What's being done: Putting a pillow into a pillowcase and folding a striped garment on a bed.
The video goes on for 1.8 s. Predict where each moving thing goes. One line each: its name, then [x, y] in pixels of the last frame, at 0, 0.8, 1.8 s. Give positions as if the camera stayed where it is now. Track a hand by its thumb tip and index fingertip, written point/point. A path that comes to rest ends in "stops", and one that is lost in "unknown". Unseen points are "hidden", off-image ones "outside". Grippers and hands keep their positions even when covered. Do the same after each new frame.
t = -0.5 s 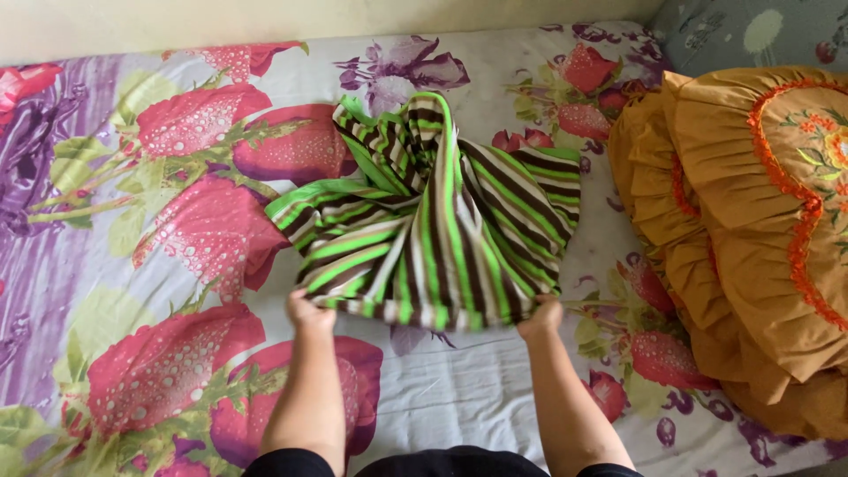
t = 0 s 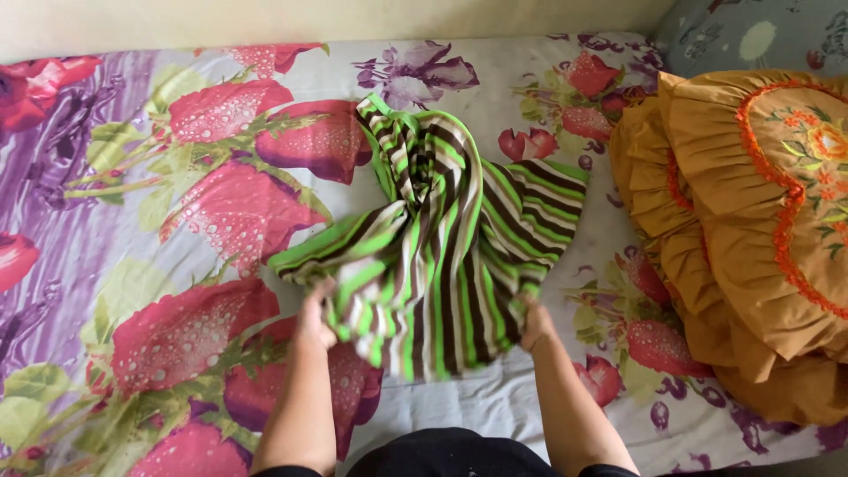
green, brown and white striped garment: [435, 245] [423, 258] [403, 215]
left hand: [330, 278]/[333, 288] [282, 288]/[308, 289] [266, 186]/[282, 175]
right hand: [519, 290]/[507, 296] [555, 273]/[534, 275] [519, 206]/[507, 203]

